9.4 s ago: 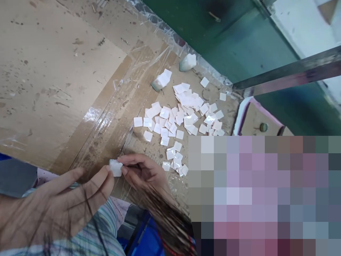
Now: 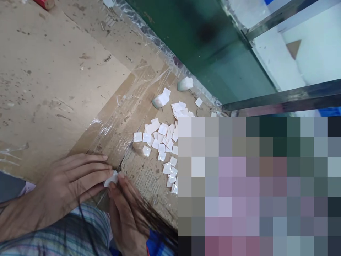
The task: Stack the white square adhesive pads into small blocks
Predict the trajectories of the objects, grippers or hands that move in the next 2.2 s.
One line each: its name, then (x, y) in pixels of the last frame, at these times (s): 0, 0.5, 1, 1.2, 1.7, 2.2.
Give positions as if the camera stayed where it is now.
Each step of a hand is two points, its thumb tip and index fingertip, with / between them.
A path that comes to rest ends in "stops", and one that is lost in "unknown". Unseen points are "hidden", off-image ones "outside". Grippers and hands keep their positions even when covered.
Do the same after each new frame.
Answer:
small stack of white square pads: (112, 178) (107, 179) (107, 179) (108, 176) (112, 174) (112, 162)
left hand: (97, 179)/(111, 176) (78, 201)/(107, 192) (84, 203)/(114, 190) (95, 205)/(119, 190) (97, 199)/(111, 192) (100, 195)/(108, 192)
right hand: (111, 198)/(112, 183) (112, 197)/(115, 181) (110, 190)/(119, 176) (110, 190)/(122, 175) (114, 181)/(123, 179) (114, 180)/(124, 179)

